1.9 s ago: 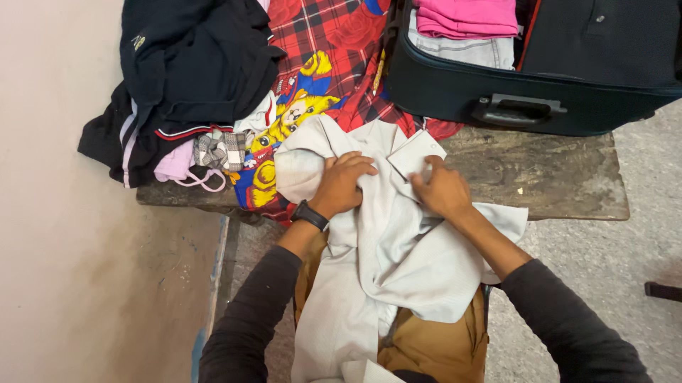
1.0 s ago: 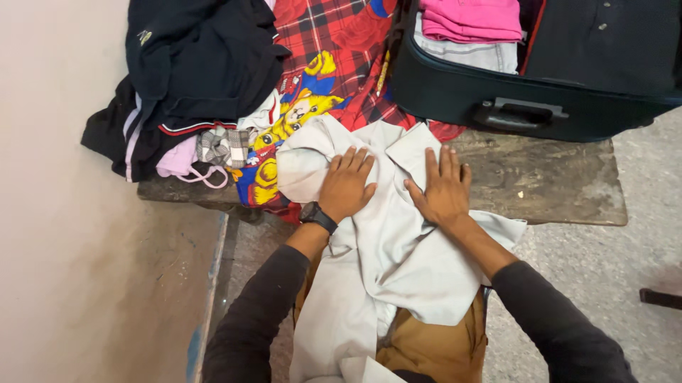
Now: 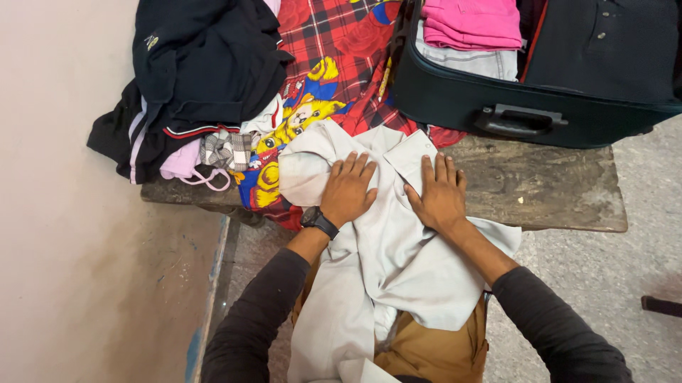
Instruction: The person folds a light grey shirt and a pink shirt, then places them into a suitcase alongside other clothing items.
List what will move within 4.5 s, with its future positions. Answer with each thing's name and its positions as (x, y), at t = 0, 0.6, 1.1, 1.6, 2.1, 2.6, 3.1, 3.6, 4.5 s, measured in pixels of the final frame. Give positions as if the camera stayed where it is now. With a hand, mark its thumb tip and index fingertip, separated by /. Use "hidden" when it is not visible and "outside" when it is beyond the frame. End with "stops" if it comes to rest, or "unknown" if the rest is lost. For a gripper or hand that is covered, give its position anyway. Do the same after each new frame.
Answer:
light grey shirt: (385, 236) (384, 231) (384, 218) (383, 217) (430, 191) (437, 191) stops
left hand: (375, 191)/(373, 163) (333, 162)/(307, 131) (302, 162)/(269, 137) (309, 145)/(299, 145) (351, 154)/(342, 135) (341, 148)/(347, 149) (355, 154)/(348, 143) (339, 149)/(329, 139) (356, 164)/(343, 150)
right hand: (406, 188)/(429, 156) (453, 168)/(455, 165) (537, 164)/(586, 160) (404, 209)/(408, 187) (519, 174)/(538, 150) (402, 220)/(399, 203) (403, 213)/(406, 203) (396, 214)/(413, 205) (418, 195)/(422, 180)

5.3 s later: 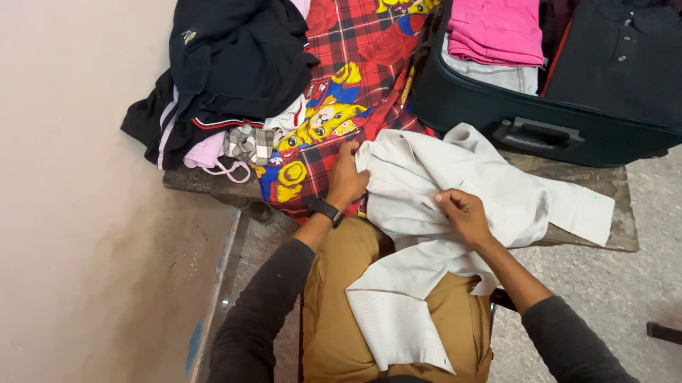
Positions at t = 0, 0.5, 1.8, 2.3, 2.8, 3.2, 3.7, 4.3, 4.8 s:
light grey shirt: (453, 191) (452, 194) (456, 196) (456, 200) (461, 200) (464, 200) (472, 199) (481, 205) (482, 201)
left hand: (369, 169)/(355, 142) (370, 165)/(366, 171) (380, 175)/(374, 170) (375, 163)/(372, 160) (405, 200)/(397, 193) (402, 207)/(414, 201) (429, 218)/(427, 194) (444, 227)/(452, 207) (465, 230)/(482, 205)
right hand: (437, 199)/(437, 209) (422, 217)/(425, 214) (442, 201)/(449, 193) (433, 210)/(439, 195) (426, 220)/(432, 189) (431, 206)/(431, 198) (445, 196)/(452, 191) (442, 219)/(449, 211) (473, 169)/(455, 169)

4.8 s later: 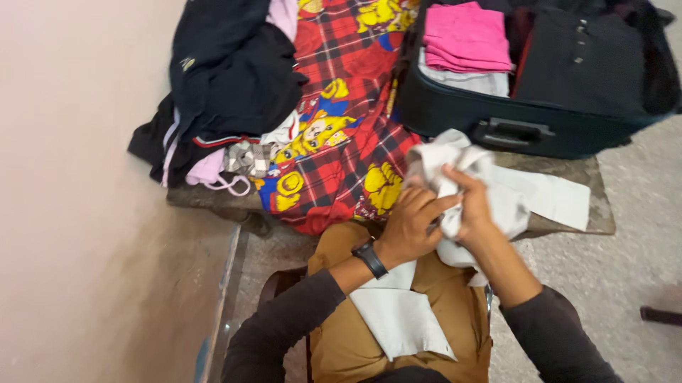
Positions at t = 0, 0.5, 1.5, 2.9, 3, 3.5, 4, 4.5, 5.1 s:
light grey shirt: (464, 197) (557, 221) (213, 88) stops
pink trousers: (466, 38) (466, 38) (466, 38) (460, 48) (459, 47) (463, 46) (470, 23) (516, 45) (422, 185)
left hand: (446, 222)/(458, 197) (422, 228)/(421, 222) (384, 213)/(384, 192) (444, 78)/(451, 66) (444, 75)/(448, 68) (447, 77)/(452, 62) (458, 39)/(455, 31) (461, 80)/(465, 57) (396, 227)/(402, 219)
right hand: (449, 166)/(433, 167) outside (392, 182)/(392, 169) (406, 190)/(413, 173) (406, 191)/(412, 173) (408, 190)/(413, 172) (408, 190)/(413, 173) (406, 189)/(414, 172) (429, 185)/(419, 188)

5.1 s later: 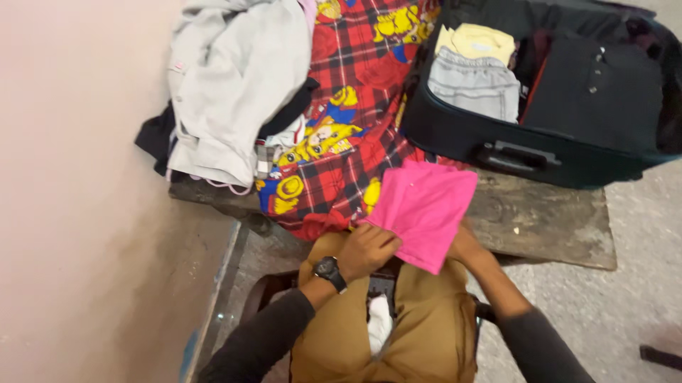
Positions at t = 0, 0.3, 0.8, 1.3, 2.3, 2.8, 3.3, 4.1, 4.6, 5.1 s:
pink trousers: (422, 211) (417, 211) (424, 211) (410, 220) (404, 195) (389, 191) (394, 204) (404, 205) (380, 202) (379, 203)
left hand: (392, 248)/(399, 241) (401, 253)/(412, 243) (373, 203)/(389, 207) (382, 204)/(383, 195) (409, 251)/(415, 229) (344, 178)/(348, 180) (390, 253)/(398, 243) (331, 198)/(330, 193) (304, 182)/(293, 169) (363, 220)/(366, 193)
right hand: (431, 209)/(422, 210) (455, 216)/(437, 216) (450, 230)/(440, 222) (455, 207)/(450, 212) (451, 209)/(450, 199) (431, 218)/(437, 208) (423, 224)/(421, 217) (500, 203)/(500, 196) (403, 240)/(409, 219) (427, 226)/(422, 214)

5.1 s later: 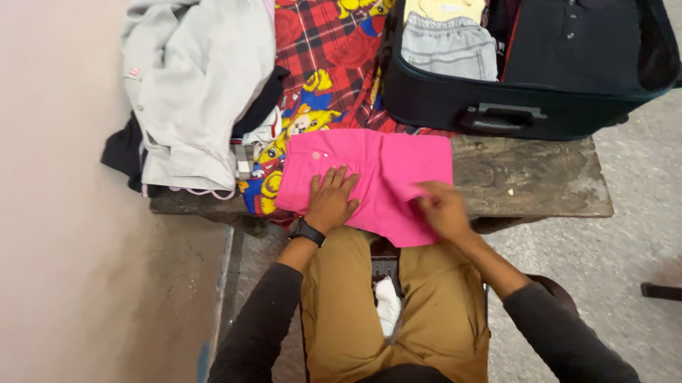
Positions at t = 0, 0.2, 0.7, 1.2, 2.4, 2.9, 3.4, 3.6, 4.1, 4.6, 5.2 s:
pink trousers: (371, 183) (407, 180) (409, 181) (405, 179) (410, 182) (423, 183) (424, 187) (432, 190) stops
left hand: (358, 202)/(356, 174) (358, 203)/(354, 174) (337, 186)/(316, 159) (295, 172)/(277, 157) (361, 199)/(360, 174) (359, 197)/(359, 173) (362, 199)/(360, 175) (363, 199)/(361, 176) (366, 200)/(364, 177) (378, 200)/(371, 165) (391, 217)/(380, 179)
right hand: (423, 199)/(416, 187) (519, 178)/(520, 180) (490, 180)/(496, 173) (457, 192)/(461, 188) (465, 201)/(479, 182) (624, 189)/(644, 181) (553, 185)/(586, 177) (541, 184)/(585, 169) (425, 205)/(466, 165) (409, 229)/(428, 185) (412, 220)/(436, 180)

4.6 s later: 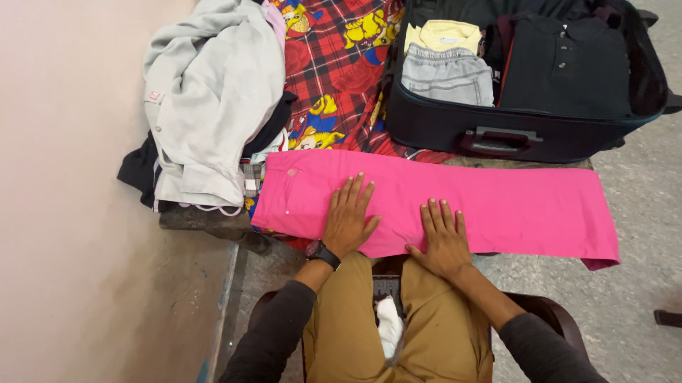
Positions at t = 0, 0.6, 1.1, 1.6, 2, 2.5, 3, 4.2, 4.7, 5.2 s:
pink trousers: (428, 205) (428, 205) (428, 205) (428, 205) (428, 205) (429, 208) (421, 208) (401, 212) stops
left hand: (378, 218)/(370, 185) (391, 236)/(379, 198) (388, 224)/(373, 190) (388, 230)/(375, 200) (389, 233)/(376, 201) (388, 230)/(375, 199) (361, 208)/(347, 178) (377, 239)/(370, 219) (329, 211)/(322, 205) (320, 198)/(309, 191)
right hand: (409, 247)/(426, 204) (411, 238)/(433, 198) (408, 251)/(423, 210) (408, 237)/(424, 196) (427, 231)/(427, 206) (478, 180)/(481, 179) (456, 225)/(456, 224) (417, 239)/(419, 228) (414, 368)/(408, 353) (442, 214)/(447, 206)

